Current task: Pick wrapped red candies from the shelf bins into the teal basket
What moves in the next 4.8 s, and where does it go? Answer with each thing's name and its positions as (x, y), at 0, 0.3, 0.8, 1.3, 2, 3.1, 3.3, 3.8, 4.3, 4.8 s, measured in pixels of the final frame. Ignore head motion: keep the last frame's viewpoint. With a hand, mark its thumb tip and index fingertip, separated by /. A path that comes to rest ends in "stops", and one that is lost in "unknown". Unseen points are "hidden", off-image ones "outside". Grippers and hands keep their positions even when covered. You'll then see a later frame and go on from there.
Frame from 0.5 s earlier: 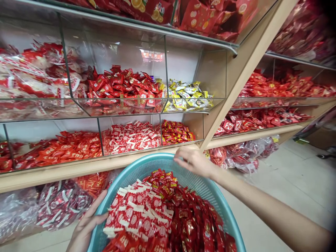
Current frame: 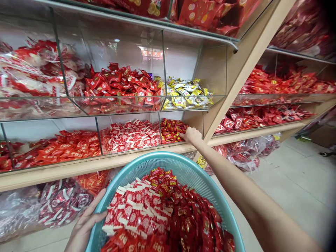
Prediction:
teal plastic basket: (165, 209) (167, 213) (168, 216) (166, 211) (167, 208) (166, 213) (167, 213) (167, 208) stops
red and yellow wrapped candy: hidden (181, 137) (174, 154) (161, 173) hidden hidden hidden hidden hidden hidden

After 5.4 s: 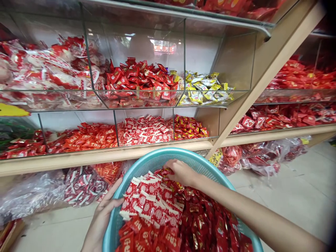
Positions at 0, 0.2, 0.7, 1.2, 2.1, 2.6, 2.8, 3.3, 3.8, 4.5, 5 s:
teal plastic basket: (181, 206) (181, 207) (179, 201) (175, 195) (175, 196) (176, 204) (178, 206) (181, 211) (179, 207) (178, 195) (178, 198)
red and yellow wrapped candy: hidden hidden hidden hidden hidden (178, 125) (186, 121) (178, 169) (157, 168) hidden hidden
left hand: (126, 198)/(116, 180) (126, 197)/(115, 180) (123, 194)/(120, 179) (122, 192)/(120, 179) (121, 193)/(120, 178) (124, 195)/(120, 178) (124, 197)/(119, 179) (127, 196)/(121, 179) (125, 197)/(118, 180) (122, 192)/(121, 178) (124, 193)/(121, 178)
right hand: (169, 175)/(166, 172) (167, 177)/(165, 174) (179, 132)/(179, 136) unknown

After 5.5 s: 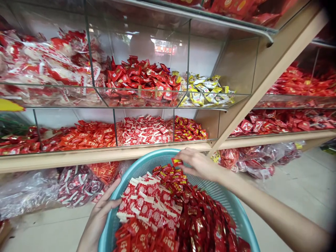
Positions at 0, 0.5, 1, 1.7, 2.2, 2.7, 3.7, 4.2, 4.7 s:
teal plastic basket: (177, 206) (179, 207) (176, 201) (174, 193) (177, 198) (177, 202) (176, 201) (176, 200) (176, 204)
red and yellow wrapped candy: (177, 162) (165, 165) hidden hidden hidden hidden hidden hidden hidden
red and yellow wrapped candy: hidden hidden hidden hidden (182, 132) (189, 149) hidden hidden hidden
left hand: (124, 199)/(116, 180) (122, 199)/(118, 180) (119, 195)/(117, 180) (118, 193)/(117, 179) (119, 193)/(118, 179) (122, 194)/(118, 179) unknown
right hand: (181, 166)/(176, 162) (168, 167)/(167, 166) (162, 166)/(160, 163) (180, 131)/(186, 130) (180, 132)/(185, 135) (192, 153)/(194, 150) (182, 150)/(187, 149) (200, 132)/(201, 129) (198, 130)/(203, 128)

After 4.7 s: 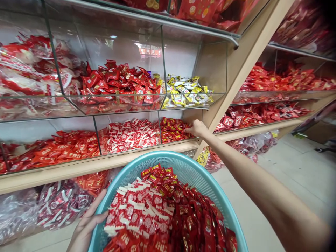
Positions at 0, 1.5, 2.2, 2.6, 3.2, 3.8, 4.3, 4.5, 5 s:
teal plastic basket: (167, 208) (166, 206) (167, 208) (168, 211) (167, 209) (167, 199) (168, 206) (169, 211) (170, 213)
red and yellow wrapped candy: hidden hidden (177, 133) (178, 135) (167, 165) hidden hidden hidden hidden
red and yellow wrapped candy: hidden hidden hidden hidden hidden hidden (170, 132) (176, 126) (164, 171)
right hand: (185, 131)/(190, 128) (181, 135)/(177, 134) (178, 137)/(177, 136) (179, 144)/(178, 142) (169, 172)/(169, 169) (175, 138)/(169, 135) (169, 136)/(170, 133) (175, 129)/(176, 126) (169, 176)/(164, 173)

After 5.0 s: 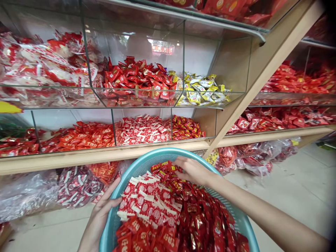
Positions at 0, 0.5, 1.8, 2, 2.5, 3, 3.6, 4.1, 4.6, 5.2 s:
teal plastic basket: (178, 206) (178, 206) (178, 199) (178, 201) (178, 205) (179, 205) (177, 199) (176, 200) (176, 206) (178, 208)
red and yellow wrapped candy: (174, 166) (157, 165) hidden hidden hidden hidden hidden hidden hidden hidden
red and yellow wrapped candy: hidden hidden hidden (178, 125) (179, 163) (170, 168) hidden hidden hidden hidden
red and yellow wrapped candy: hidden hidden hidden hidden hidden hidden hidden (179, 132) (194, 123) (171, 166)
right hand: (178, 172)/(173, 168) (163, 167)/(160, 166) (177, 132)/(175, 131) (179, 128)/(178, 125) (182, 166)/(180, 164) (173, 175)/(174, 177) (182, 131)/(177, 130) (176, 137)/(176, 135) (196, 118)/(196, 122) (171, 176)/(172, 170)

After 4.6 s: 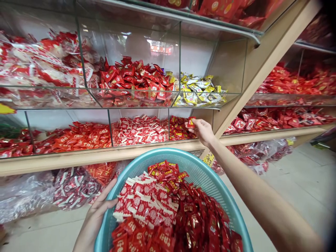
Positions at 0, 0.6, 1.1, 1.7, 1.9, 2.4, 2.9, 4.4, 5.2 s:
teal plastic basket: (172, 206) (174, 209) (173, 206) (172, 203) (174, 205) (175, 208) (175, 208) (172, 198) (173, 207)
red and yellow wrapped candy: (191, 123) (168, 166) (163, 166) hidden hidden hidden hidden hidden hidden
red and yellow wrapped candy: hidden hidden hidden hidden (179, 132) (161, 166) (153, 166) hidden hidden
red and yellow wrapped candy: hidden hidden hidden hidden hidden hidden hidden (175, 135) (185, 138)
right hand: (192, 119)/(193, 122) (168, 176)/(169, 170) (162, 173)/(165, 166) (177, 139)/(178, 135) (178, 134)/(180, 132) (163, 171)/(159, 165) (154, 169)/(152, 166) (174, 140)/(175, 137) (186, 146)/(185, 142)

